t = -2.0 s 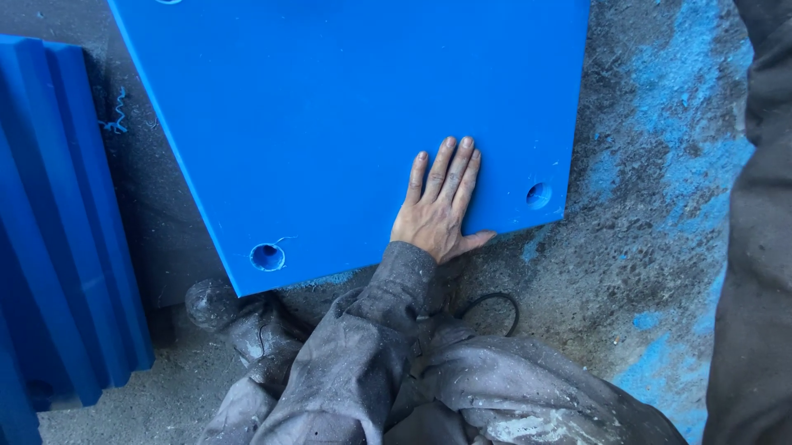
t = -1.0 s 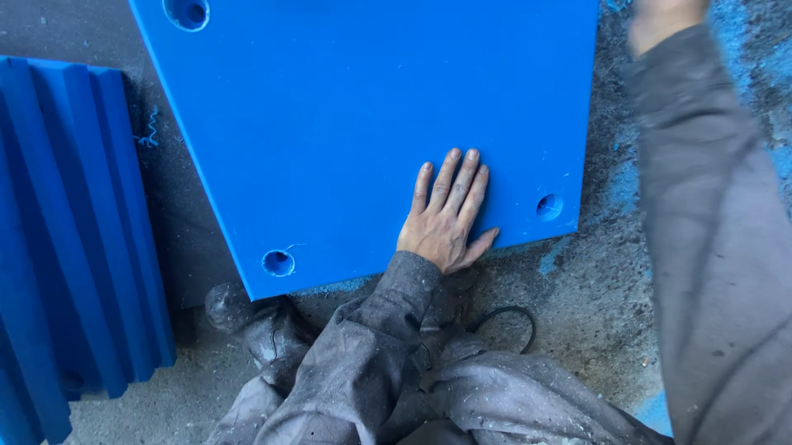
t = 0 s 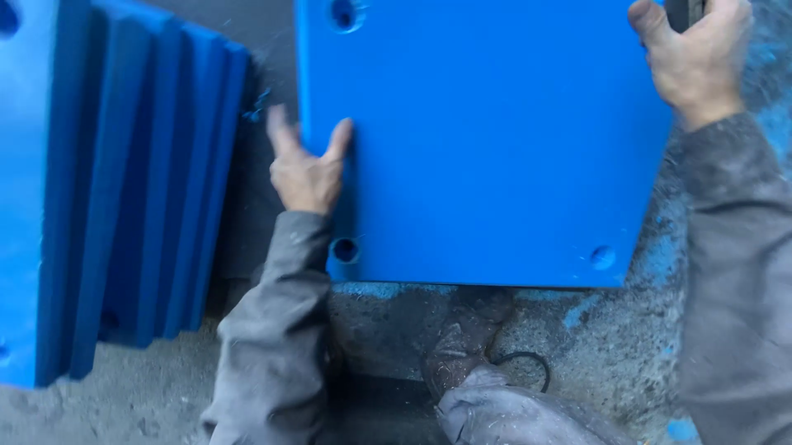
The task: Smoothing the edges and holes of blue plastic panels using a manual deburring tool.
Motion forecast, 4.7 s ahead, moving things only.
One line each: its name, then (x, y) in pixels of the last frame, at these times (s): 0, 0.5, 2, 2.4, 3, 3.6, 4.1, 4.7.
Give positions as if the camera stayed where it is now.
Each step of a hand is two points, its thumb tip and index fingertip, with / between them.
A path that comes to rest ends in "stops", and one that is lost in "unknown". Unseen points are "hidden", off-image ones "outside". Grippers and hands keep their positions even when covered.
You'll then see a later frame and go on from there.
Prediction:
manual deburring tool: (693, 12) outside hidden outside hidden hidden (435, 136) (387, 281)
blue plastic panel with corner holes: (483, 124) (473, 89) stops
left hand: (339, 125)/(262, 106) (355, 110)/(298, 101) (359, 100)/(306, 91) (354, 100)/(303, 92) (356, 106)/(302, 96) (354, 117)/(302, 105) (343, 128)/(307, 109) (382, 280)/(320, 216)
right hand: (637, 28)/(667, 17) outside unknown

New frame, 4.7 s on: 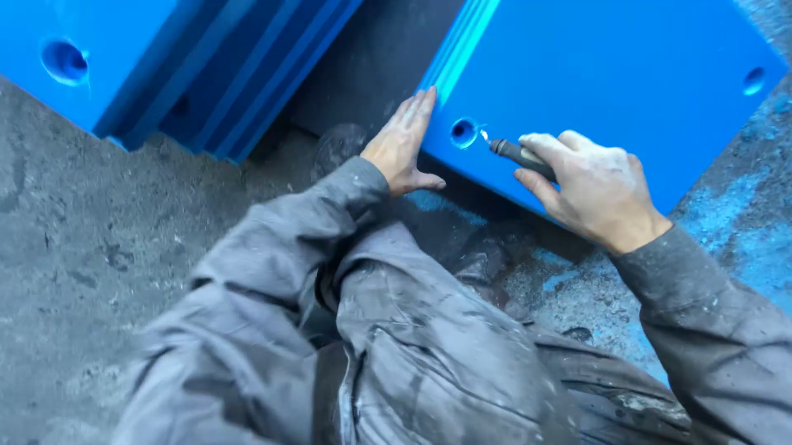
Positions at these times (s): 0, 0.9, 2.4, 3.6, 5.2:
manual deburring tool: (522, 156) (493, 149) (479, 164) (569, 183) (718, 196)
left hand: (441, 182)/(431, 85) (457, 146)/(437, 88) (452, 143)/(438, 89) (484, 137)/(473, 129) (489, 103)/(458, 49)
right hand: (517, 176)/(526, 140) (496, 170)/(496, 137) (472, 171)/(474, 150) (573, 191)/(568, 181) (694, 181)/(696, 180)

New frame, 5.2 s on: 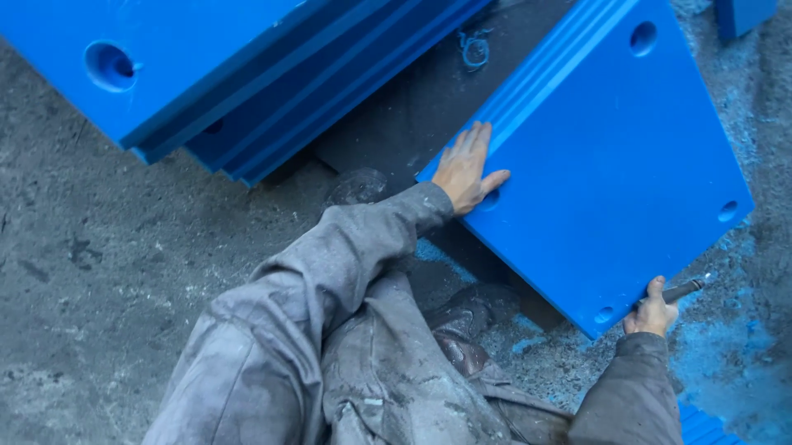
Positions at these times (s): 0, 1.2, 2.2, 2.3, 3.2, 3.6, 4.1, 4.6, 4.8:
manual deburring tool: (676, 293) (653, 266) (579, 43) outside (466, 95) (460, 194) (585, 206) (621, 273) (517, 295)
blue plastic panel with corner holes: (613, 173) (589, 172) (606, 177) stops
blue plastic panel with corner holes: (124, 31) (124, 31) outside outside outside outside (403, 40) (492, 89) (498, 104)
left hand: (504, 176)/(484, 123) outside outside (87, 1)/outside (199, 126)/(199, 114) (142, 43)/(64, 26) (321, 132)/(298, 125) (394, 106)/(382, 73) (404, 15)/outside
right hand: (658, 275)/(659, 274) (629, 266)/(647, 272) (566, 65)/(574, 57) (547, 9)/(545, 10) (449, 102)/(448, 103) (433, 184)/(448, 188) (554, 207)/(568, 210) (600, 266)/(613, 260) (507, 292)/(521, 267)

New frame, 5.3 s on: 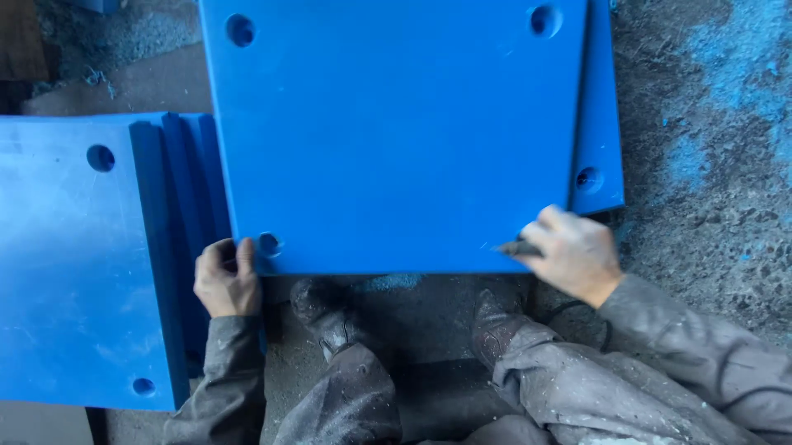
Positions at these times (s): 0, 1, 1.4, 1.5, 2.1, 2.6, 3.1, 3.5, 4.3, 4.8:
manual deburring tool: (522, 250) (645, 192) (689, 103) (670, 49) outside outside (493, 12) (402, 30) (192, 194) (408, 49)
blue plastic panel with corner holes: (396, 130) (438, 121) (410, 102) (412, 107) (416, 97) (392, 95) (356, 114) (335, 141) (323, 136) (323, 136)
left hand: (243, 236)/(228, 239) (285, 164)/(250, 141) (306, 116)/(259, 93) (310, 119)/(261, 100) (320, 123)/(269, 111) (321, 120)/(271, 108) (321, 123)/(265, 110) (327, 127)/(270, 111) (352, 152)/(289, 131) (316, 155)/(268, 132)
right hand: (508, 256)/(528, 238) (613, 199)/(630, 193) (666, 109)/(668, 116) (655, 57)/(661, 62) (605, 8)/outside outside (489, 21)/(505, 19) (398, 41)/(420, 45) (191, 202)/(200, 182) (394, 63)/(412, 44)

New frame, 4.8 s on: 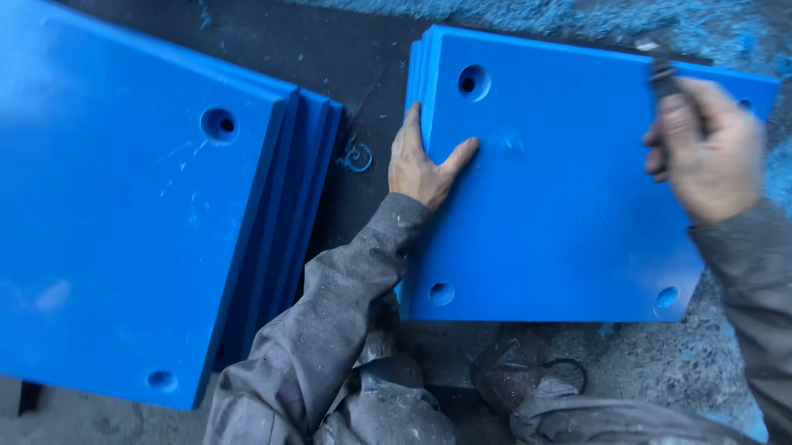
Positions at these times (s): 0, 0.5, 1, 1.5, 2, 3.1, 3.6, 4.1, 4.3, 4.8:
manual deburring tool: (668, 89) (464, 11) outside hidden hidden hidden hidden hidden (421, 36) (423, 147)
left hand: (470, 150)/(406, 108) (441, 291)/(386, 240) (447, 288)/(392, 239) (447, 289)/(393, 237) (444, 292)/(391, 233) (446, 294)/(393, 234) (445, 293)/(392, 234) (444, 295)/(391, 236) stops
right hand: (661, 98)/(658, 84) (469, 26)/(473, 4) (454, 4)/outside outside/(473, 2) unknown

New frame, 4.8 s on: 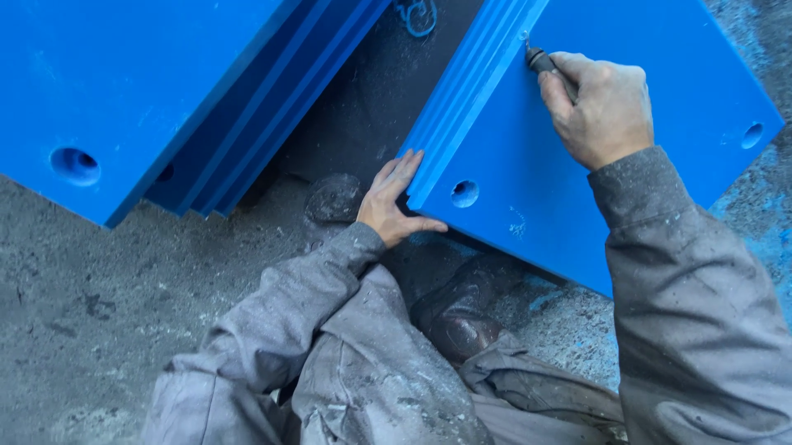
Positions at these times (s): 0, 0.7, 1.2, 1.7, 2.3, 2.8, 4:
manual deburring tool: (548, 69) (470, 215) (465, 318) (486, 255) (486, 219) (509, 239) hidden
blue plastic panel with corner holes: (606, 117) (606, 117) (606, 117) (603, 185) (599, 168) (604, 185) (582, 208)
left hand: (441, 235)/(418, 153) (399, 185)/(414, 154) (426, 185)/(422, 159) (507, 161)/(491, 112) (516, 163)/(496, 127) (499, 155)/(495, 137) (484, 170)/(489, 110)
right hand: (545, 75)/(550, 61) (467, 224)/(476, 203) (468, 332)/(470, 315) (501, 270)/(501, 247) (494, 231)/(505, 212) (519, 254)/(529, 238) (607, 310)/(604, 299)

